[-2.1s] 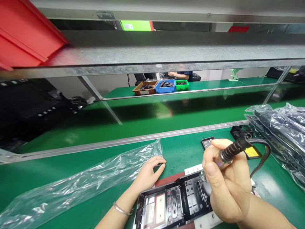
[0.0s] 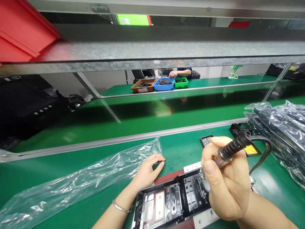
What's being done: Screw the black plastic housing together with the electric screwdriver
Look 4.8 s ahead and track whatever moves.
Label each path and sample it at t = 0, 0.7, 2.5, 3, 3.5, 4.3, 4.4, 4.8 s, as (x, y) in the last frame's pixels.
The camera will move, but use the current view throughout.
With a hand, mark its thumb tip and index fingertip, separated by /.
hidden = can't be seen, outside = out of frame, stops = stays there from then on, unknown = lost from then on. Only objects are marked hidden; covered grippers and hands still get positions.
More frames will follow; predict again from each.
corded electric screwdriver: (219, 158) (220, 157) (201, 156) (193, 156) (222, 157) (218, 160) (219, 159) (219, 157)
right hand: (212, 162)/(213, 143) (211, 159)/(211, 142) (181, 152)/(196, 131) (174, 149)/(182, 132) (213, 162)/(210, 138) (210, 156)/(211, 140) (211, 155)/(211, 140) (211, 153)/(213, 139)

